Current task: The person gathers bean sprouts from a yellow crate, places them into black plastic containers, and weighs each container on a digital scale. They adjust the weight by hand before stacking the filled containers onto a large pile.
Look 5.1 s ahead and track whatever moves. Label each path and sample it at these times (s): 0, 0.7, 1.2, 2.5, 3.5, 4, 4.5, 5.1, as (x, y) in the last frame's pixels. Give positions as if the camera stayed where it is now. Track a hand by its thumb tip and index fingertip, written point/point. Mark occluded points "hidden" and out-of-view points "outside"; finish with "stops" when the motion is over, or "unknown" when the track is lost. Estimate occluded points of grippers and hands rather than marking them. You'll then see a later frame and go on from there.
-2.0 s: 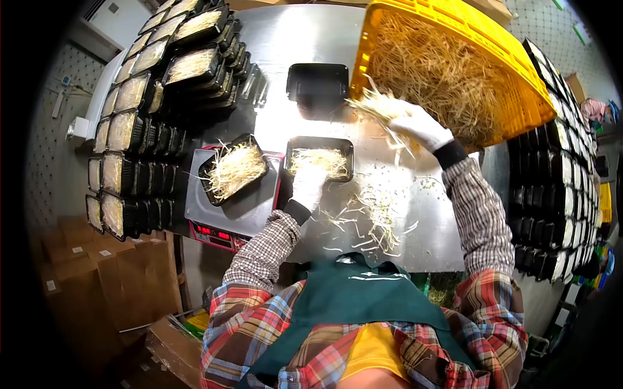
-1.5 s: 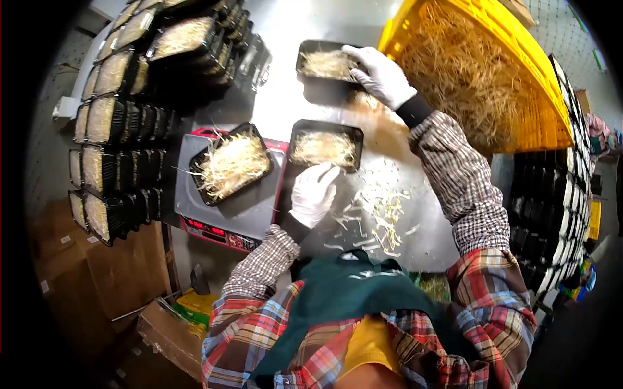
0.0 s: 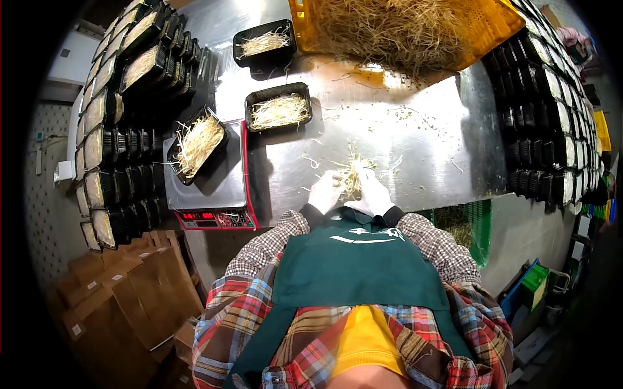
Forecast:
large bunch of bean sprouts: hidden hidden hidden hidden (462, 36) (418, 111) (407, 90) (399, 96)
left hand: (342, 188)/(337, 174) (338, 199)/(327, 152) (338, 198)/(324, 156) (414, 78)/(422, 43) (431, 20)/(442, 6) (382, 136)/(387, 90) (386, 97)/(381, 81) (376, 95)/(377, 88)
right hand: (348, 200)/(355, 162) (332, 123)/(332, 122) (342, 139)/(337, 124) (460, 91)/(474, 68) (484, 44)/(479, 23) (445, 148)/(442, 98) (432, 96)/(421, 68) (423, 98)/(409, 75)

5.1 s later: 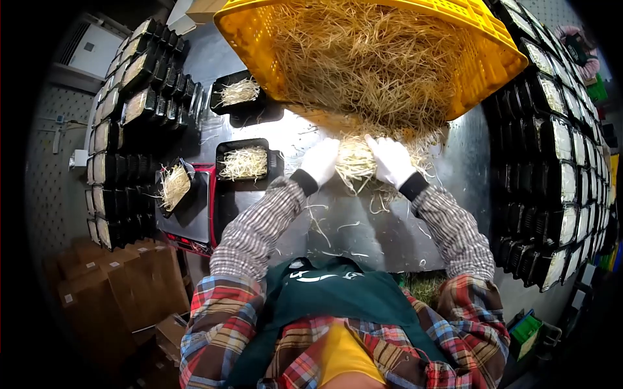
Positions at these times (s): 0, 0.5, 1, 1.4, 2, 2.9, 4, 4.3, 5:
large bunch of bean sprouts: (355, 159) (352, 163) (355, 182) (338, 185) (337, 185) (351, 192) (338, 189) (344, 192) (320, 194)
left hand: (331, 157)/(334, 149) (328, 168)/(329, 163) (335, 190)/(334, 182) (324, 239)/(317, 209) (317, 176)/(319, 168) (332, 186)/(333, 180) (324, 183)/(322, 169) (323, 185)/(328, 170) (289, 214)/(287, 210)
right hand: (382, 162)/(369, 134) (377, 162)/(366, 140) (381, 180)/(381, 176) (363, 178)/(357, 152) (363, 178)/(354, 154) (392, 193)/(389, 184) (363, 174)/(359, 167) (378, 178)/(378, 172) (329, 184)/(328, 131)

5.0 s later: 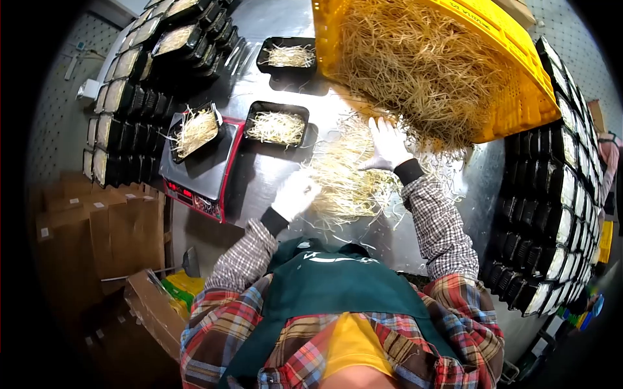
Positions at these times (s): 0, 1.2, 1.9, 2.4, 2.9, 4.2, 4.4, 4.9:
black plastic tray of bean sprouts: (197, 132) (196, 130) (176, 145) (199, 142) (197, 143) (174, 151) (176, 146) (186, 150)
large bunch of bean sprouts: (349, 177) (324, 193) stops
left hand: (318, 188)/(315, 184) (195, 133)/(196, 117) (157, 135)/(162, 116) (205, 154)/(199, 122) (201, 153)/(200, 125) (166, 134)/(167, 121) (195, 152)/(190, 120) (196, 151)/(195, 129)
right hand: (361, 170)/(374, 119) (359, 153)/(365, 125) (197, 146)/(184, 121) (219, 152)/(217, 129) (261, 112)/(263, 107) (181, 160)/(179, 113) (187, 160)/(186, 122) (208, 144)/(207, 134)

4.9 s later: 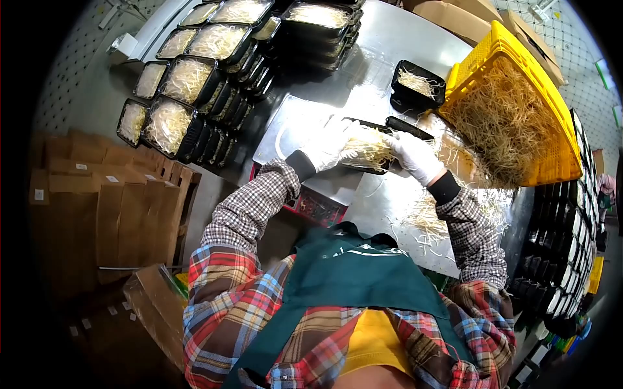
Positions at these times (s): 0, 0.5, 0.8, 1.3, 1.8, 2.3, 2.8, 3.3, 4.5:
black plastic tray of bean sprouts: (360, 146) (349, 146) (356, 146) (350, 147) (346, 147) (344, 147) stops
left hand: (351, 149)/(356, 126) (316, 130)/(324, 107) (349, 131)/(342, 109) (350, 146)/(353, 129) (321, 126)/(325, 115) (344, 144)/(345, 132) (328, 143)/(325, 120) (352, 160)/(355, 128) (306, 118)/(312, 106)
right hand: (391, 149)/(386, 138) (438, 157)/(437, 124) (376, 159)/(380, 122) (382, 150)/(385, 151) (434, 146)/(433, 133) (344, 152)/(344, 137) (386, 147)/(387, 133) (377, 142)/(377, 147) (444, 152)/(445, 150)

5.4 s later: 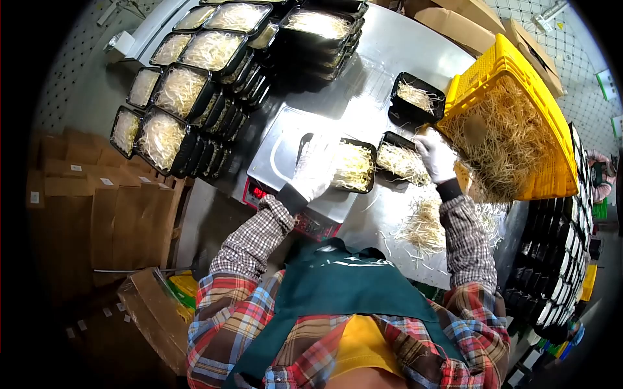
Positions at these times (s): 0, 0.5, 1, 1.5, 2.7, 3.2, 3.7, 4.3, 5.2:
black plastic tray of bean sprouts: (339, 163) (333, 163) (333, 163) (328, 165) (336, 167) (325, 22) (313, 5) (321, 9) outside
clear plastic lid: hidden (357, 115) (333, 141) (324, 165) (337, 166) (324, 19) (311, 0) (319, 5) outside
stack of filled black containers: (316, 49) (316, 49) (316, 49) (316, 49) (316, 49) (316, 49) (314, 46) (326, 47) (344, 21)
left hand: (335, 162)/(336, 135) (229, 179)/(227, 162) (244, 127)/(270, 114) (275, 149)/(280, 140) (306, 183)/(304, 178) (279, 93)/(275, 71) (300, 68)/(302, 91) (312, 52)/(316, 64) (335, 31)/(329, 44)
right hand: (417, 144)/(417, 139) (368, 101)/(368, 99) (396, 138)/(395, 138) (328, 152)/(326, 135) (364, 193)/(371, 192) (349, 38)/(351, 40) (336, 12)/outside outside outside

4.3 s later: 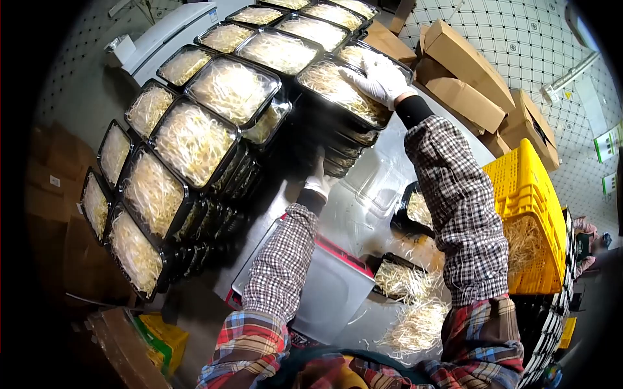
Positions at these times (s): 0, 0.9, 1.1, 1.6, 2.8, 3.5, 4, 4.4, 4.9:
black plastic tray of bean sprouts: (343, 92) (368, 59) (384, 69) (383, 61) stops
black plastic tray of bean sprouts: (401, 280) (401, 280) (401, 280) (399, 279) (333, 313) (331, 312) (328, 298) stops
clear plastic lid: (343, 89) (367, 57) (384, 68) (385, 59) stops
stack of filled black containers: (337, 136) (360, 97) (360, 96) (352, 99) stops
large bunch of bean sprouts: (419, 327) (419, 327) (419, 327) (419, 327) (419, 327) (419, 327) (419, 327) (415, 329) (418, 314)
left hand: (320, 146)/(320, 152) (349, 114)/(338, 124) (352, 131)/(335, 134) (384, 263)/(379, 254) (333, 322)/(337, 300) (280, 302)/(286, 284) (321, 305)/(328, 288) (395, 363)/(423, 336) (421, 318)/(440, 306)
right hand: (340, 73)/(365, 54) (372, 44)/(368, 36) (398, 41)/(397, 38) (433, 289)/(442, 279) (365, 308)/(366, 296) (353, 306)/(343, 293) (409, 336)/(421, 319) (413, 358)/(441, 339) (429, 337)/(451, 310)

